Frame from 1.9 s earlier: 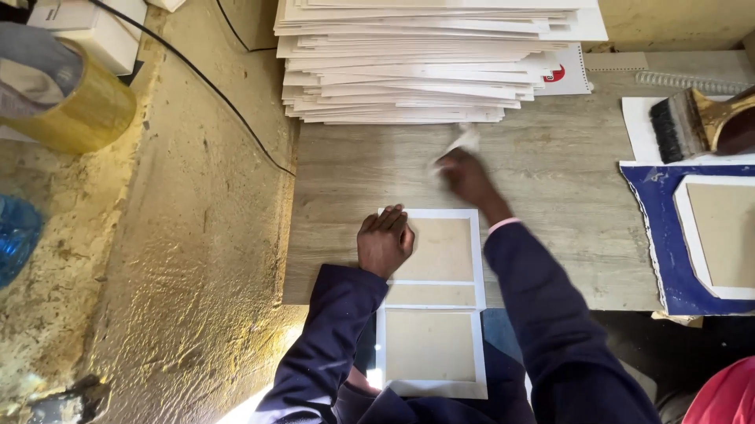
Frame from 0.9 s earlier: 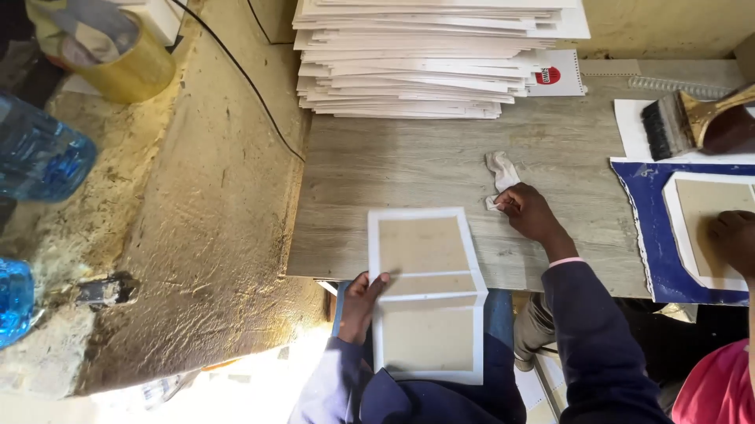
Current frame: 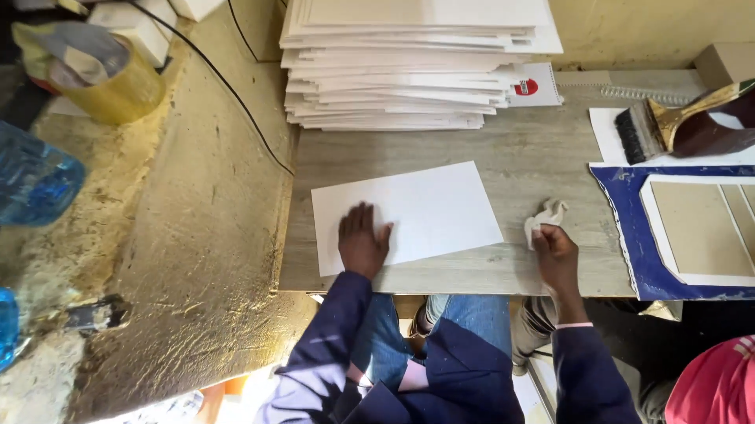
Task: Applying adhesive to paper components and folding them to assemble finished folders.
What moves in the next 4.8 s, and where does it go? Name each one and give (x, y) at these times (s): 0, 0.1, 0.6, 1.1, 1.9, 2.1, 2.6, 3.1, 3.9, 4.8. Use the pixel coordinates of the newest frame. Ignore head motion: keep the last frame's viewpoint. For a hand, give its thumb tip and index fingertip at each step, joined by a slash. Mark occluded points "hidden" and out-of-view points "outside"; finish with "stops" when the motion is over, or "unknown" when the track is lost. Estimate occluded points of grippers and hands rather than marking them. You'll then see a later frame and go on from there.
small white wiping cloth: (545, 219) (508, 233) (437, 152) (419, 196) (409, 185) (395, 169) (443, 184) (482, 214) (465, 212) (322, 206)
left hand: (393, 230)/(374, 211) (391, 220)/(369, 201) (394, 220)/(380, 201) (379, 219)/(374, 200) (367, 218)/(361, 199) (365, 217)/(360, 199) (366, 217)/(362, 202) (368, 219)/(362, 202) (369, 219)/(361, 202) (418, 253)/(415, 225)
right hand: (532, 236)/(530, 234) (501, 241)/(498, 238) (417, 182)/(415, 182) (413, 238)/(412, 242) (387, 208)/(390, 207) (372, 176)/(379, 178) (432, 193)/(438, 198) (467, 218)/(475, 228) (455, 225)/(456, 226) (306, 244)/(308, 237)

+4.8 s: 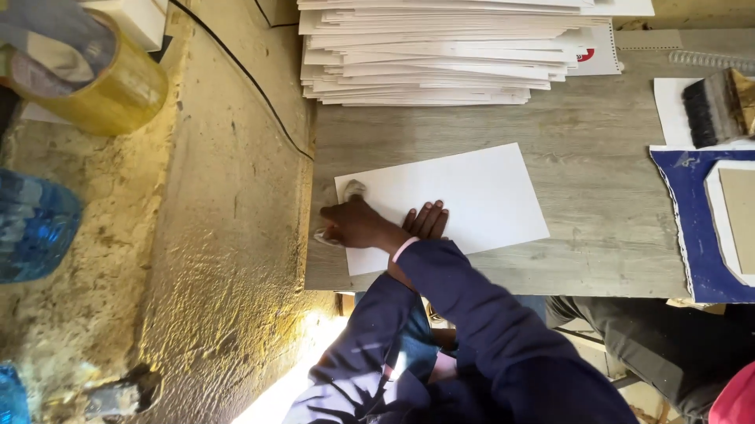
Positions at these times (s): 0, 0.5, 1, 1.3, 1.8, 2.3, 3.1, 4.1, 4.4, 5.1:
small white wiping cloth: (347, 198) (384, 202) (411, 191) (489, 177) (469, 203) (458, 222) (392, 242) (513, 189) (518, 203) (504, 147)
white paper-covered cardboard folder cover: (441, 208) (440, 210) (436, 210) (433, 210) (434, 206) (436, 205) (435, 210) (435, 221) (436, 226) (433, 229)
left hand: (450, 244)/(447, 213) (441, 251)/(441, 225) (444, 266)/(441, 242) (366, 213)/(370, 189) (367, 206)/(374, 184) (373, 201)/(364, 177) (375, 202)/(366, 177) (390, 238)/(363, 209) stops
right hand: (327, 233)/(328, 225) (367, 240)/(370, 237) (395, 226)/(396, 227) (449, 185)/(455, 189) (441, 217)/(444, 218) (428, 242)/(431, 242) (382, 264)/(385, 270) (479, 198)/(480, 204) (496, 198)/(503, 203) (486, 150)/(491, 154)

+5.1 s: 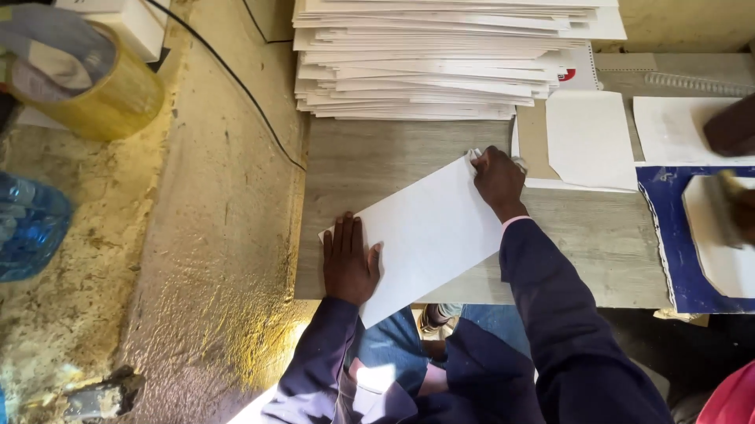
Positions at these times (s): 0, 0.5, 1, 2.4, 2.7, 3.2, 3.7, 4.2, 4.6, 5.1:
small white wiping cloth: (493, 158) (386, 261) (384, 261) (340, 230) (342, 234) (338, 235) (357, 205) (399, 145) stops
white paper-covered cardboard folder cover: (425, 236) (429, 238) (427, 245) outside outside stops
white paper-covered cardboard folder cover: (574, 140) (574, 140) (574, 140) (574, 140) (574, 140) (580, 140) (575, 179) (526, 279) (453, 312) (487, 299)
left hand: (379, 244)/(358, 219) (358, 251)/(374, 239) (358, 271)/(368, 256) (331, 251)/(326, 249) (332, 253)/(329, 253) (336, 248)/(331, 246) (359, 219)/(358, 216) (430, 311)/(412, 323) (393, 312)/(393, 300) (399, 281)/(394, 274)
right hand: (476, 161)/(481, 165) (360, 296)/(364, 298) (399, 317)/(400, 277) outside (593, 53)/(572, 86) (606, 139)/(652, 141) (608, 198)/(602, 201) (567, 270)/(553, 260) (502, 282)/(481, 270) (554, 259)/(522, 250)

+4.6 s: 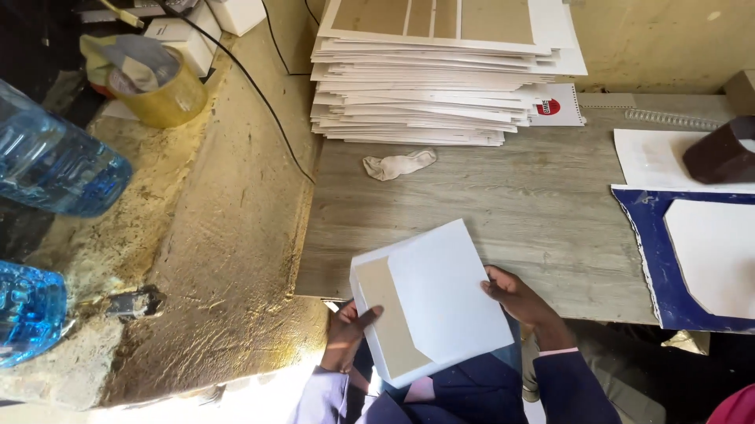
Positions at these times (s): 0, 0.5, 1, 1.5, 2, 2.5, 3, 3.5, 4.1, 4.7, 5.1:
small white wiping cloth: (398, 165) (398, 165) (398, 165) (398, 165) (398, 165) (398, 165) (398, 165) (398, 165) (398, 165) (398, 165) (452, 205)
white paper-covered cardboard folder cover: (432, 302) (460, 289) (437, 275) (428, 244) (425, 242) (418, 242) (420, 243) (423, 245) (421, 243) (414, 244) (414, 243)
left hand: (382, 308)/(383, 299) (385, 272)/(382, 267) (355, 231)/(353, 225) (360, 205)/(355, 200) (387, 208)/(387, 197) (418, 226)/(417, 209) (425, 224)/(425, 214) (416, 222)/(419, 210) (379, 217)/(378, 206) (373, 218)/(371, 206) (368, 217)/(369, 207)
right hand: (482, 284)/(466, 275) (537, 272)/(509, 265) (530, 231)/(522, 229) (508, 216)/(507, 209) (421, 224)/(435, 199) (427, 228)/(431, 217) (431, 226)/(439, 209) (430, 225)/(460, 209) (453, 223)/(487, 205) (414, 189)/(412, 185) (455, 220)/(455, 214)

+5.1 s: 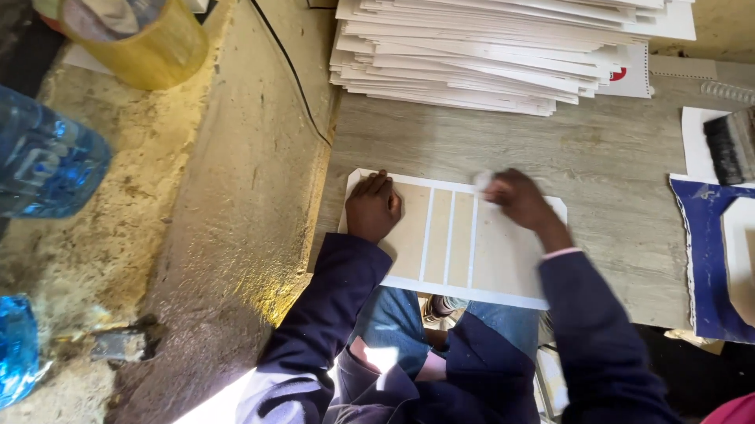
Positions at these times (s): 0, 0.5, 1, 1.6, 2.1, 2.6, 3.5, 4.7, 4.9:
small white wiping cloth: (486, 181) (445, 168) (467, 118) stops
white paper-covered cardboard folder cover: (453, 238) (453, 239) (453, 237) (442, 278) (443, 289) (465, 294) (459, 210) (450, 221) (448, 222)
left hand: (392, 190)/(393, 178) (395, 192)/(399, 180) (431, 315)/(423, 320) (388, 261)/(370, 256) (388, 282)/(370, 279) (410, 271)/(401, 247) (380, 160)/(375, 154) (438, 187)/(441, 176) (430, 190)/(434, 175)
right hand: (487, 198)/(488, 191) (442, 180)/(440, 177) (481, 181)/(489, 168) (424, 206)/(429, 191) (457, 219)/(470, 220) (411, 233)/(396, 211) (550, 176)/(560, 167) (454, 194)/(467, 172) (455, 193)/(481, 177)

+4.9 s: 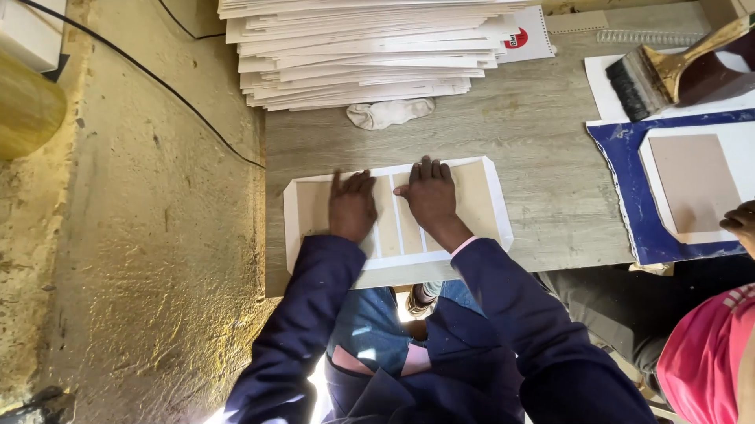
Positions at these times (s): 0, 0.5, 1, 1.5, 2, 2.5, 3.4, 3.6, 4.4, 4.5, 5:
small white wiping cloth: (389, 113) (389, 113) (389, 113) (392, 141) (416, 146) (451, 148) (345, 204) (357, 215) (349, 219) (343, 215) (383, 249)
left hand: (371, 189)/(372, 174) (333, 189)/(333, 184) (340, 188)/(327, 172) (333, 186)/(329, 178) (334, 186)/(322, 169) (329, 187)/(323, 176) (353, 191)/(354, 178) (366, 203)/(370, 203) (359, 205)/(368, 202) (357, 203)/(367, 197) (407, 258)/(394, 231)
right hand: (397, 186)/(418, 165) (414, 185)/(443, 152) (416, 182)/(442, 167) (371, 171)/(372, 171) (395, 169)/(394, 158) (444, 161)/(447, 154) (358, 201)/(344, 197) (404, 230)/(359, 206) (393, 261)/(372, 244) (398, 242)/(382, 228) (373, 243)/(369, 235)

